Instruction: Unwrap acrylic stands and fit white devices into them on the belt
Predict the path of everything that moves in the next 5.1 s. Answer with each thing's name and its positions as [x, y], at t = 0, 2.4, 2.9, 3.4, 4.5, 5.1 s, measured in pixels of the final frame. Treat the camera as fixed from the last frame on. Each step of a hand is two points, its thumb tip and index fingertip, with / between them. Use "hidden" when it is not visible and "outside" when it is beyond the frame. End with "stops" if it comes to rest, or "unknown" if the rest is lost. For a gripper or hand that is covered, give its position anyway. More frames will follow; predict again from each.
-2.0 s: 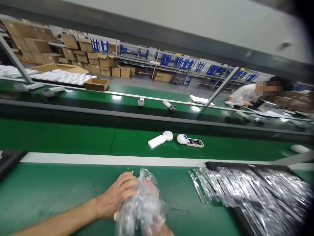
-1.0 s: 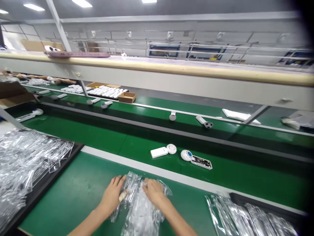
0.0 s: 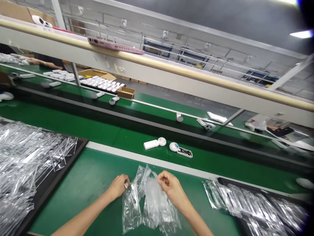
white handheld device with round head: [155, 144] [155, 144] [118, 138] [124, 151] [118, 160] [106, 177]
bundle of bagged acrylic stands: [159, 206] [143, 170] stops
clear acrylic stand: hidden [114, 189] hidden hidden [126, 164] [120, 164]
right hand: [161, 181]/[158, 182] [104, 206]/[102, 195] unknown

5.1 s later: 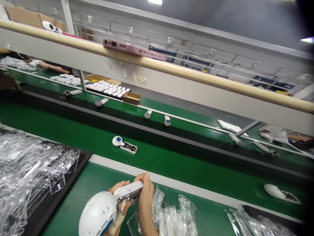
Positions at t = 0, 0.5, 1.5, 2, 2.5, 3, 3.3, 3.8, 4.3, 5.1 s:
white handheld device with round head: [110, 205] [120, 190] [59, 126] stops
white handheld device with round head: [125, 145] [125, 145] [111, 152] [104, 156] [79, 195] [82, 200] [91, 191] [104, 179] [119, 136] [128, 143]
bundle of bagged acrylic stands: [174, 218] [174, 218] [174, 218] [174, 218] [174, 218] [174, 218] [174, 218] [174, 218] [174, 218] outside
clear plastic bag: hidden hidden hidden hidden hidden hidden hidden hidden [151, 210] [150, 219]
clear acrylic stand: [129, 192] [136, 184] [58, 132] [58, 132] [58, 132] [58, 132] [58, 132] [58, 132] [58, 132] hidden
clear acrylic stand: hidden [139, 224] [139, 224] [122, 194] [85, 205] [87, 213] [105, 197] [120, 179] [121, 140] [127, 148]
left hand: [127, 195]/[120, 182] [130, 184]/[125, 177] unknown
right hand: [148, 173]/[136, 185] [150, 169]/[141, 182] [139, 178]/[136, 185] [127, 198]/[117, 193] [117, 189]/[119, 170] [123, 190]/[126, 172] [134, 176]/[135, 164] [140, 161]/[134, 173] [176, 197]/[172, 196] [209, 204]/[207, 207]

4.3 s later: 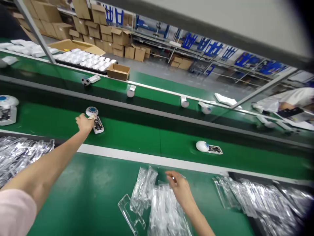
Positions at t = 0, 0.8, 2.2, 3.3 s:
white handheld device with round head: [95, 120] outside stops
bundle of bagged acrylic stands: [167, 213] outside outside outside
clear plastic bag: [143, 189] [142, 198] outside outside
clear acrylic stand: [98, 125] outside stops
left hand: [99, 114]/[97, 118] [144, 181]/[145, 179] outside [121, 229]/[118, 214]
right hand: [169, 175]/[165, 174] [205, 188]/[203, 190] [148, 219]/[145, 215] [170, 198]/[168, 206]

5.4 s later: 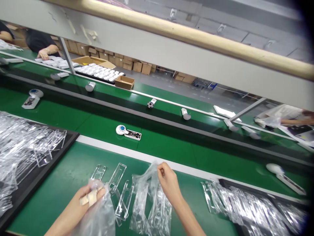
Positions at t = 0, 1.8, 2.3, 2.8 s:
white handheld device with round head: [129, 132] [129, 132] [111, 126] [112, 146]
clear acrylic stand: [97, 174] [86, 171] [97, 122] [91, 140]
right hand: [160, 171]/[159, 174] [100, 174]/[98, 168] [96, 126]/[102, 121] [92, 143]/[98, 141]

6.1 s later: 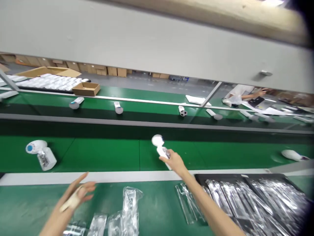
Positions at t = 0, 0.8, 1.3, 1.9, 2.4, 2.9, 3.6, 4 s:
white handheld device with round head: [162, 151] [66, 218] [65, 232] [100, 172] outside stops
clear plastic bag: [98, 226] [98, 226] [98, 226] [98, 226] [98, 226] outside [93, 231] outside
clear plastic bag: [132, 200] [132, 200] [132, 200] [130, 213] [146, 205] outside outside outside
left hand: [85, 184]/[85, 172] [52, 218]/[81, 190] outside/[92, 209] [105, 168]/[106, 166] [99, 212]/[104, 202] [96, 207]/[98, 212] [81, 217]/[83, 226] outside
right hand: [162, 156]/[165, 153] outside/[86, 202] outside/[93, 211] [128, 181]/[126, 191] [146, 189]/[147, 193] [155, 222]/[151, 225] [128, 229]/[123, 231] outside

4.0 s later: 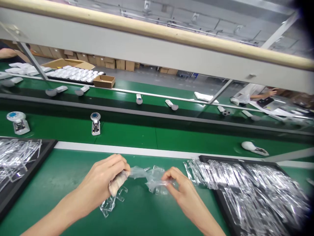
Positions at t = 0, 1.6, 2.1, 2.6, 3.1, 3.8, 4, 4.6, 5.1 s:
clear acrylic stand: [102, 172] [102, 172] [102, 172] [102, 172] [102, 174] [112, 208] [109, 215] [126, 188] [126, 195]
clear acrylic stand: hidden hidden [110, 199] [110, 199] [110, 199] [134, 205] [132, 201] [125, 190] [124, 196]
clear acrylic stand: hidden hidden [128, 190] [120, 188] [125, 184] [125, 184] [125, 184] [128, 184] [127, 192]
clear acrylic stand: hidden hidden hidden [159, 190] [159, 190] [159, 190] [159, 190] [160, 199] [159, 193]

